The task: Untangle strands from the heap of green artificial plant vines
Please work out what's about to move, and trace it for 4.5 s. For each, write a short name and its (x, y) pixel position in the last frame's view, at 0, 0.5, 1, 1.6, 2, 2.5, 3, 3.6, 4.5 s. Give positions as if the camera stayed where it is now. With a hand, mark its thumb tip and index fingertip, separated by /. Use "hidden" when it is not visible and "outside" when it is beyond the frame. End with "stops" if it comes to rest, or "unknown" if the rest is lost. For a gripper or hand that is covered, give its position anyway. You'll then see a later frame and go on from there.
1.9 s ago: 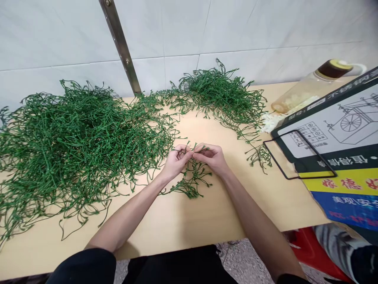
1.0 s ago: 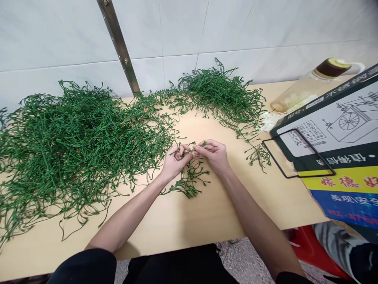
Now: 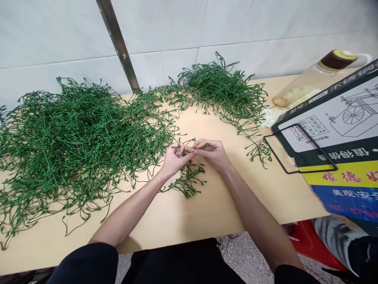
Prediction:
right hand: (194, 153)/(197, 149) (195, 151)/(198, 148) (195, 154)/(196, 148) (195, 149)/(199, 147) (194, 150)/(200, 147) (192, 149)/(197, 147) (193, 151)/(196, 145) (196, 148)/(198, 146) (197, 140)/(202, 144)

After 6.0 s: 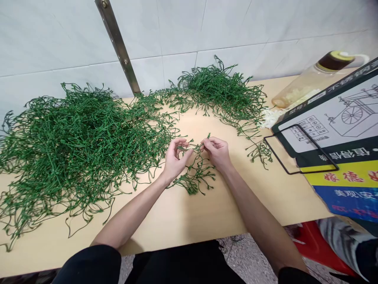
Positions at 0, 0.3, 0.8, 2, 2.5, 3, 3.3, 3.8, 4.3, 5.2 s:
left hand: (194, 151)/(186, 142) (190, 148)/(188, 147) (193, 149)/(182, 135) (193, 148)/(184, 141) (193, 151)/(179, 139) (194, 153)/(188, 139) (199, 157)/(182, 136) (197, 154)/(183, 150) (197, 153)/(194, 145) (196, 152)/(185, 143)
right hand: (202, 140)/(201, 144) (202, 142)/(198, 147) (196, 149)/(194, 147) (198, 143)/(198, 141) (191, 153)/(190, 148) (190, 154)/(194, 145) (193, 149)/(195, 141) (197, 147)/(201, 146) (194, 153)/(195, 150) (194, 150)/(197, 147)

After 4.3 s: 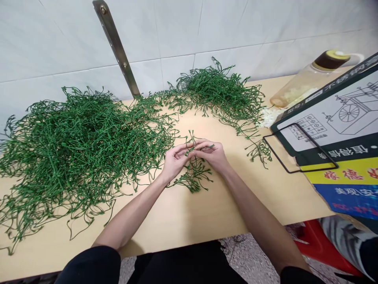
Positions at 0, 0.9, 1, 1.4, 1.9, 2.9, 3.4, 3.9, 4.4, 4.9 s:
left hand: (197, 153)/(194, 146) (196, 152)/(185, 143) (196, 153)/(189, 145) (193, 150)/(190, 148) (191, 148)/(187, 148) (193, 150)/(188, 142) (193, 148)/(186, 148) (197, 152)/(191, 148) stops
right hand: (194, 153)/(195, 150) (193, 151)/(196, 148) (193, 151)/(197, 148) (194, 148)/(198, 146) (194, 150)/(198, 150) (194, 146)/(197, 151) (191, 155)/(193, 145) (193, 152)/(198, 143) (193, 149)/(196, 150) (194, 148)/(197, 151)

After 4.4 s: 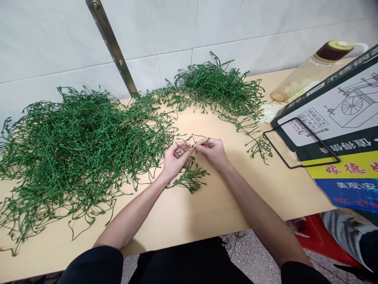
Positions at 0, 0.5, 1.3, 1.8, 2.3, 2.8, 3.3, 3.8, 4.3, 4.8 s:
left hand: (195, 150)/(190, 147) (194, 149)/(190, 148) (196, 150)/(188, 147) (196, 151)/(188, 149) (195, 150)/(190, 149) (199, 154)/(193, 144) (200, 157)/(196, 145) (194, 148)/(191, 147) (196, 151)/(191, 147) (194, 147)/(190, 145)

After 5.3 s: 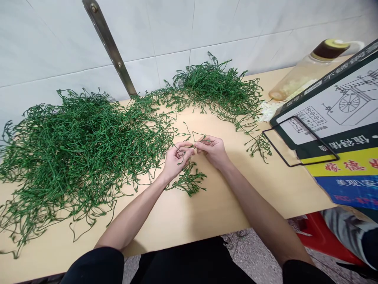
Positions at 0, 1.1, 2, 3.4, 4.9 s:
small tangled bunch of green artificial vines: (190, 169) (190, 170) (191, 177) (190, 170) (191, 173)
left hand: (195, 149)/(191, 146) (196, 151)/(195, 145) (198, 162)/(194, 140) (193, 147)/(190, 152) (196, 150)/(194, 155)
right hand: (195, 144)/(198, 144) (201, 137)/(206, 139) (190, 160)/(193, 156) (196, 151)/(195, 143) (193, 150)/(194, 143)

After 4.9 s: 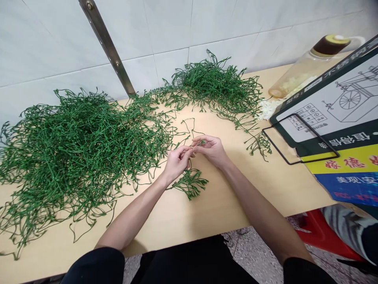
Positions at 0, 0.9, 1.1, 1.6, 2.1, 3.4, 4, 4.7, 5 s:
small tangled bunch of green artificial vines: (190, 172) (190, 172) (190, 172) (191, 172) (190, 167) (188, 159) (199, 151) (191, 147) (190, 146)
left hand: (195, 149)/(194, 154) (193, 148)/(193, 152) (197, 151)/(194, 151) (195, 149)/(196, 151) (194, 149)/(193, 149) (180, 145)/(182, 143) (191, 149)/(193, 146) (179, 143)/(179, 141) (178, 143)/(179, 138)
right hand: (192, 149)/(194, 143) (193, 147)/(195, 140) (193, 145)/(196, 141) (191, 147)/(198, 142) (196, 137)/(203, 140) (191, 156)/(187, 147) (196, 143)/(198, 134) (196, 143)/(200, 133) (194, 146)/(196, 134)

